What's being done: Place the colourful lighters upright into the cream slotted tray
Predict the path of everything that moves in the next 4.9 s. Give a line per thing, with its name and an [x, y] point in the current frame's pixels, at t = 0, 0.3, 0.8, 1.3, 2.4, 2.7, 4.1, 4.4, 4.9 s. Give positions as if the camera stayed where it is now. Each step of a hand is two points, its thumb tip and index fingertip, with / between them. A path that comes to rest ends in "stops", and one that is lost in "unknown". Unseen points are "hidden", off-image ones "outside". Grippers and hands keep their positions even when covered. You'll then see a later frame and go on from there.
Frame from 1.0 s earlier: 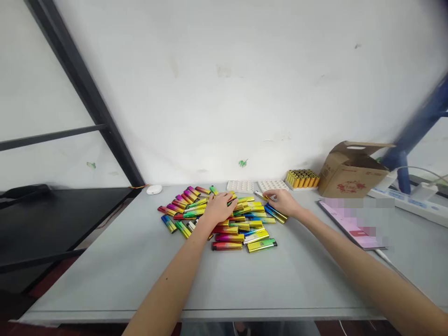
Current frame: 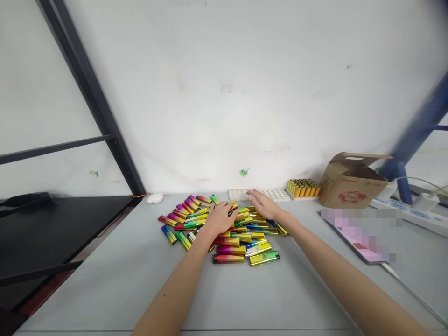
bunch of colourful lighters: [248, 233] [248, 231] [249, 232] [249, 233] [264, 235] [268, 237] [278, 235] [280, 233] [283, 231]
red and gold lighter: [228, 259] [228, 259] [228, 259] [228, 259] [236, 266] [240, 265] hidden hidden hidden
left hand: [238, 209]/[236, 208] [238, 209]/[236, 211] [240, 209]/[238, 209] [244, 232]/[233, 208] [266, 232]/[249, 211] [270, 232]/[254, 212] [287, 282]/[273, 228] [293, 268]/[275, 220] [299, 269]/[279, 221]
right hand: [249, 198]/[246, 193] [266, 215]/[262, 208] [266, 219]/[264, 210] [266, 220]/[264, 209] [265, 218]/[262, 208] [265, 223]/[264, 204] [272, 216]/[269, 208] [275, 215]/[273, 207] [275, 209]/[271, 204]

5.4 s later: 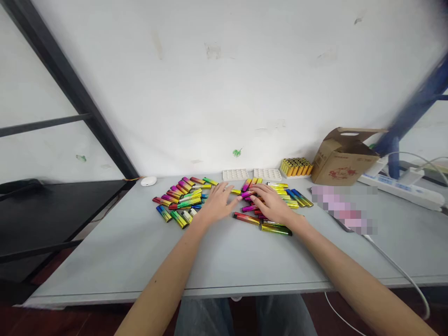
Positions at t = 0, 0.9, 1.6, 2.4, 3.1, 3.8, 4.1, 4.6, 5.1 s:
cream slotted tray: [236, 174] [236, 174] [236, 174] [236, 174] [236, 174] [236, 174] [236, 174] [232, 179] [230, 193]
bunch of colourful lighters: [276, 201] [278, 200] [279, 199] [280, 201] [280, 200] [281, 202] [285, 203] stops
red and gold lighter: [247, 218] [247, 218] [239, 208] [230, 205] [222, 203] [216, 204] stops
left hand: [239, 198]/[233, 187] [228, 196]/[225, 195] [240, 210]/[242, 197] [222, 204]/[230, 199] [222, 205]/[226, 206] [217, 207]/[220, 208] [217, 207]/[221, 203] [216, 208]/[217, 205] [217, 207]/[216, 203]
right hand: [253, 197]/[247, 193] [247, 206]/[242, 192] [249, 203]/[242, 194] [255, 205]/[250, 201] [245, 204]/[243, 197] [258, 202]/[255, 205] [245, 192]/[244, 183] [234, 195]/[233, 186] [236, 210]/[232, 200]

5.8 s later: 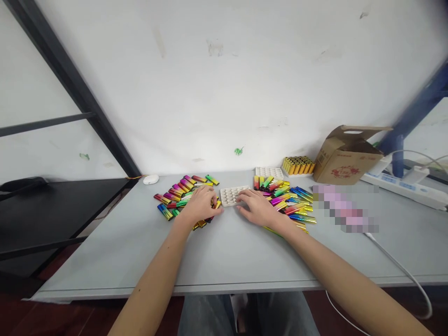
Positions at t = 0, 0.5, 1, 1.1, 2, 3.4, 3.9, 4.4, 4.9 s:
cream slotted tray: [233, 195] [235, 196] [244, 191] [244, 192] [240, 196] stops
red and gold lighter: [215, 202] [215, 198] [232, 198] [232, 200] [261, 186] [262, 187] [259, 188] [258, 190] [255, 190]
left hand: [222, 209]/[213, 207] [217, 202]/[213, 211] [233, 187]/[234, 199] [235, 189]/[231, 202] [229, 187]/[232, 191] [230, 187]/[232, 191] [230, 187]/[233, 191] [230, 187]/[232, 190] [225, 185]/[229, 189]
right hand: [240, 208]/[237, 204] [239, 201]/[234, 190] [241, 198]/[229, 192] [239, 201]/[229, 196] [263, 172]/[264, 190] [260, 176]/[264, 191] [256, 179]/[260, 192] [255, 178]/[257, 193] [259, 180]/[246, 181]

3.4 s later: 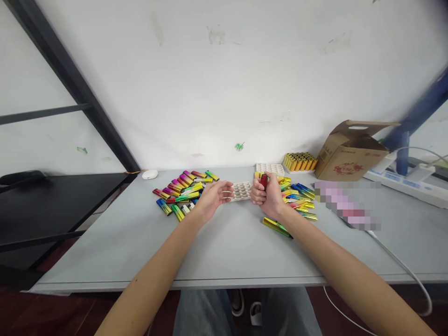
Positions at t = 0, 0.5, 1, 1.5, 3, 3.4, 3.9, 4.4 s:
red and gold lighter: [262, 183] [260, 183] [258, 186] [255, 186] [224, 179] stops
left hand: [230, 182]/[232, 186] [230, 182]/[233, 186] [230, 182]/[231, 185] [225, 180]/[229, 184] [222, 193]/[220, 189] [213, 185]/[214, 183] [210, 180]/[210, 178] [212, 183]/[213, 183]
right hand: [261, 171]/[265, 186] [257, 175]/[261, 187] [256, 173]/[257, 189] [260, 175]/[247, 176] [224, 178]/[221, 180] [246, 183]/[240, 173] [258, 188]/[249, 186] [254, 188]/[247, 183]

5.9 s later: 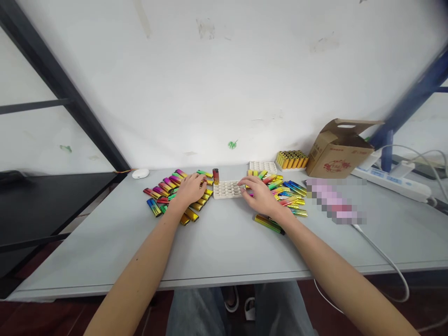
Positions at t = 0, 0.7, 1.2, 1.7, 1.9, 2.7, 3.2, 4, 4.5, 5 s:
red and gold lighter: hidden [206, 183] [204, 181] [200, 172] [196, 171] [203, 173] [218, 184] [222, 186] [225, 185] [230, 184]
left hand: [205, 182]/[207, 180] [204, 183]/[205, 180] [202, 183]/[204, 181] [205, 172]/[199, 166] [199, 164]/[196, 166] [197, 156]/[203, 176] [217, 170]/[218, 186] [222, 176]/[224, 187] [224, 178]/[231, 182] [236, 181]/[239, 184]
right hand: [243, 190]/[237, 187] [242, 191]/[237, 189] [242, 192]/[236, 190] [242, 193]/[236, 191] [242, 193]/[235, 191] [240, 189]/[235, 194] [240, 189]/[235, 194] [243, 185]/[239, 191] [243, 183]/[238, 187] [254, 171]/[242, 176]

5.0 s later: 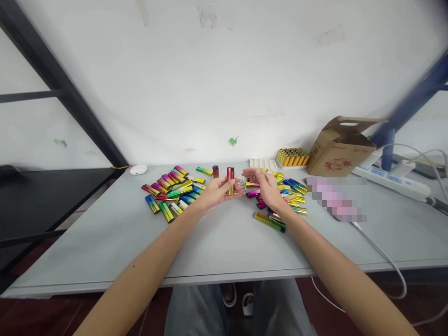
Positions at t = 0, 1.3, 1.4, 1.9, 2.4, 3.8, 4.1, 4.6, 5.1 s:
red and gold lighter: [230, 181] [225, 171] [225, 172] stops
left hand: [237, 179]/[239, 182] [200, 168]/[202, 171] [205, 173]/[205, 174] [211, 184]/[209, 185] [209, 183]/[209, 183] [193, 171]/[194, 171] [180, 178]/[178, 181] [184, 179]/[179, 177] [186, 178]/[172, 165]
right hand: [255, 168]/[243, 173] [229, 169]/[228, 167] [229, 170]/[227, 168] [223, 174]/[221, 170] [228, 184]/[222, 166] [244, 183]/[240, 179] stops

